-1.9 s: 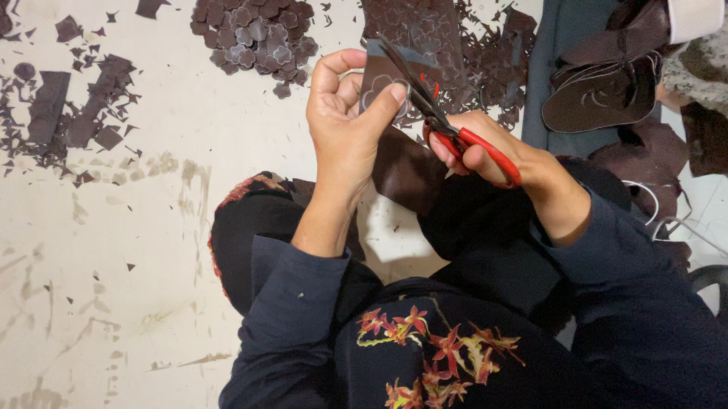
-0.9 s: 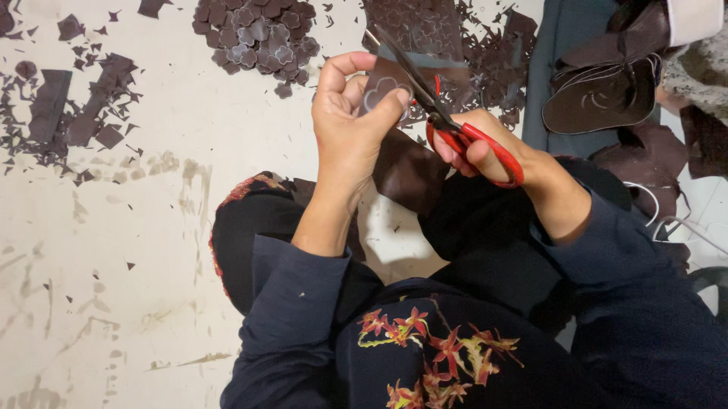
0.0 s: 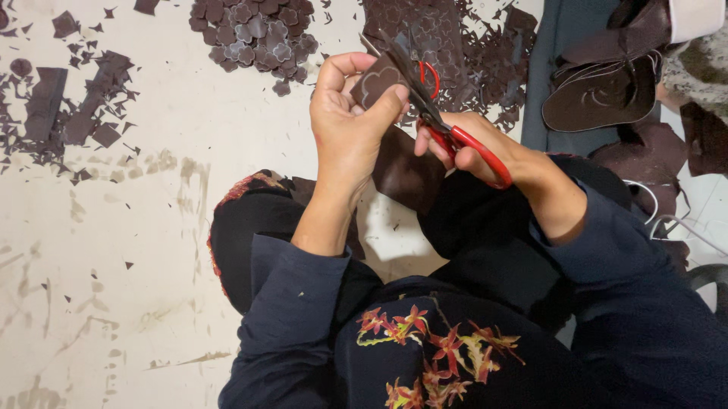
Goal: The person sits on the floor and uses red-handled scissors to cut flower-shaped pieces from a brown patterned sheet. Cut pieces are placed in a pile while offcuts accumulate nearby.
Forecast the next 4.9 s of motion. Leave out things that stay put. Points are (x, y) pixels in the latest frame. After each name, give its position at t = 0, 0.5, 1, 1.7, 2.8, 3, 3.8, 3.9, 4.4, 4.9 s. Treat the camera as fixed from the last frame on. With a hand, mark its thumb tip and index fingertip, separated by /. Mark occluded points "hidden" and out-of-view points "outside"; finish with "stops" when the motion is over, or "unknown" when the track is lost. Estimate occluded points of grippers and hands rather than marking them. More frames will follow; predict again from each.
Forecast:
large red-handled scissors: (438, 123) (436, 122) (439, 120) (448, 111) (470, 78) (463, 84) (446, 120) (444, 116) (445, 116) (452, 122)
small brown piece with one flower outline: (378, 83) (375, 84) (368, 84) (381, 69) (397, 46) (399, 45) (378, 73) (379, 73) (387, 75) (388, 78)
left hand: (402, 88)/(374, 61) (400, 90)/(373, 62) (390, 87)/(371, 64) (407, 68)/(390, 49) (427, 37)/(417, 32) (425, 39)/(415, 32) (393, 73)/(385, 63) (396, 73)/(387, 61) (406, 81)/(390, 61) (406, 84)/(391, 63)
right hand: (475, 158)/(425, 153) (477, 154)/(447, 159) (472, 148)/(455, 158) (474, 138)/(465, 147) (481, 104)/(437, 121) (466, 105)/(445, 114) (450, 144)/(433, 147) (448, 144)/(434, 146) (450, 153)/(448, 149) (457, 153)/(465, 154)

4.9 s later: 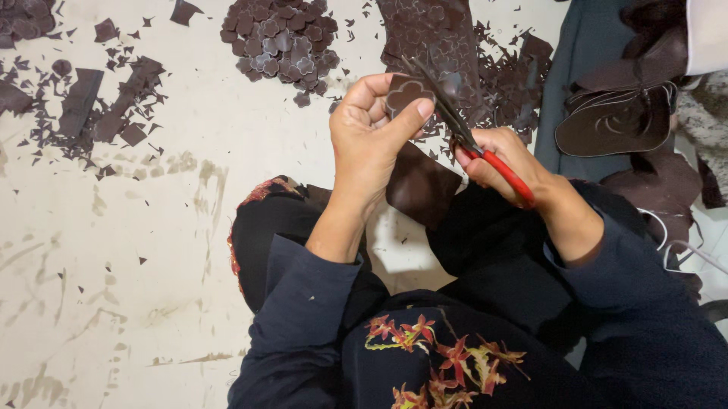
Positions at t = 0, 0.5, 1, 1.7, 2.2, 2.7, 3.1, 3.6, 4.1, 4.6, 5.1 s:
large red-handled scissors: (466, 140) (470, 138) (464, 139) (460, 129) (474, 125) (461, 133) (462, 133) (466, 138) (462, 137) (464, 128) (481, 100)
left hand: (425, 102)/(411, 81) (419, 101)/(401, 78) (423, 107)/(398, 80) (423, 101)/(399, 81) (418, 99)/(419, 100) (428, 106)/(426, 109) (427, 106)/(426, 107) (424, 111)/(420, 114) (421, 109)/(416, 112) (415, 104)/(411, 107) (389, 145)/(375, 145)
right hand: (470, 170)/(477, 171) (470, 166)/(485, 165) (468, 167)/(473, 172) (463, 157)/(471, 171) (476, 155)/(448, 142) (470, 170)/(443, 155) (478, 167)/(453, 164) (480, 169)/(473, 170) (475, 166)/(474, 173) (477, 148)/(473, 170) (473, 118)/(473, 144)

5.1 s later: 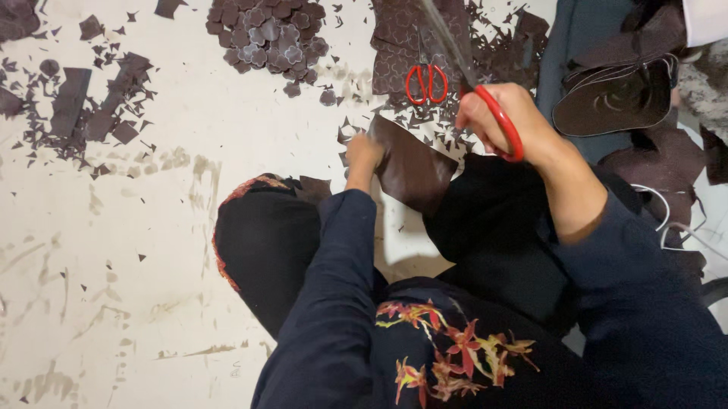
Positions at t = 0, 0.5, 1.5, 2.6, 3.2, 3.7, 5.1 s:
large red-handled scissors: (471, 82) (488, 98) (511, 40) (619, 15) (597, 21) (562, 34) (647, 26)
brown flower-patterned sheet: (412, 166) (412, 166) (463, 18) (503, 37) (442, 29) (394, 14) (444, 10)
left hand: (382, 132)/(369, 134) (310, 31)/(273, 23) (468, 72)/(489, 34) (430, 72)/(428, 37) (410, 106)/(412, 83) (438, 99)/(436, 82) (371, 76)/(377, 50)
right hand: (463, 101)/(465, 128) (478, 118)/(487, 137) (504, 49)/(490, 76) (566, 45)/(550, 21) (552, 42)/(536, 41) (498, 79)/(497, 62) (575, 37)/(597, 24)

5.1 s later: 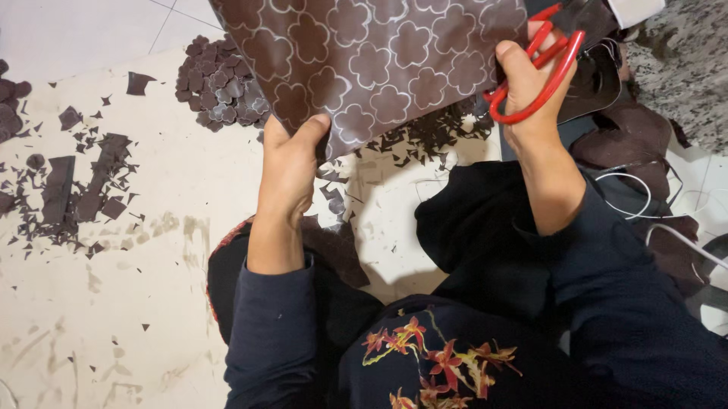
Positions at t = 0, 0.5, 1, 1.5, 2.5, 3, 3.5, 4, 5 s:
large red-handled scissors: (569, 25) (552, 32) (463, 77) (403, 155) (390, 155) (389, 147) (388, 167) (381, 162) (386, 167)
brown flower-patterned sheet: (370, 55) (342, 60) (286, 62) (249, 66) (210, 76) (189, 80) (188, 81) (198, 78) (202, 76)
left hand: (325, 118)/(326, 94) (307, 115)/(305, 87) (310, 110)/(298, 83) (296, 100)/(279, 78) (282, 103)/(257, 85) (271, 103)/(250, 90) (272, 103)/(252, 88) (279, 105)/(258, 89) (278, 108)/(254, 89)
right hand: (507, 47)/(524, 31) (511, 33)/(512, 28) (454, 114)/(433, 129) (423, 200)/(407, 188) (395, 190)/(392, 182) (395, 187)/(389, 166) (397, 203)/(389, 195) (390, 200)/(375, 182) (396, 202)/(383, 189)

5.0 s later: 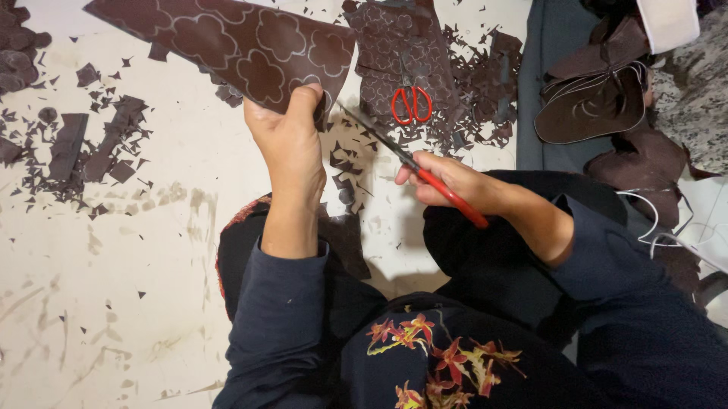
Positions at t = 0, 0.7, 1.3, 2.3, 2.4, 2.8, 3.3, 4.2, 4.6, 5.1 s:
large red-handled scissors: (407, 160) (416, 164) (429, 151) (438, 145) (439, 145) (442, 143) (446, 140) (454, 142) stops
brown flower-patterned sheet: (241, 43) (290, 50) (329, 49) (345, 54) (345, 54) (345, 54) (365, 62) (378, 64) (370, 69) (373, 71)
left hand: (312, 86)/(291, 63) (333, 87)/(315, 61) (362, 93)/(348, 63) (378, 96)/(362, 63) (379, 97)/(363, 64) (380, 97)/(362, 62) (391, 107)/(378, 71) (402, 123)/(397, 88) (366, 94)/(361, 64) (379, 110)/(370, 71)
right hand: (413, 197)/(401, 183) (426, 195)/(408, 192) (450, 184)/(420, 181) (458, 176)/(452, 184) (459, 175)/(455, 185) (460, 170)/(458, 183) (466, 166)/(458, 179) (471, 166)/(463, 178) (474, 166)/(471, 178) (480, 167)/(469, 183)

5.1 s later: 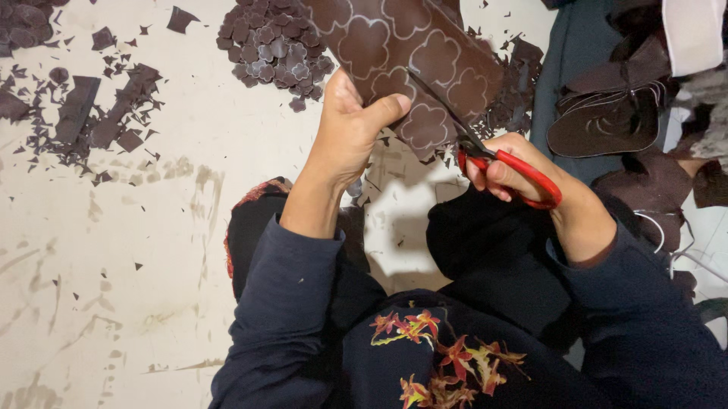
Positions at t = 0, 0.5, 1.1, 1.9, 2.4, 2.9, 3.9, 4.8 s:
large red-handled scissors: (475, 145) (473, 143) (469, 147) (474, 151) (476, 149) (479, 153) (485, 157) (487, 155)
brown flower-patterned sheet: (403, 62) (402, 62) (402, 60) (412, 64) (404, 67) (407, 75) (409, 74) (416, 75)
left hand: (404, 102)/(399, 62) (412, 102)/(403, 59) (413, 101)/(395, 68) (425, 110)/(412, 71) (392, 79)/(388, 48) (400, 93)/(397, 71) (408, 100)/(406, 70) (411, 101)/(414, 77)
right hand: (498, 170)/(483, 186) (495, 164)/(476, 186) (486, 163)/(466, 185) (484, 162)/(462, 187) (482, 165)/(478, 185) (483, 166)/(471, 189) (489, 166)/(468, 185) (490, 168)/(466, 183)

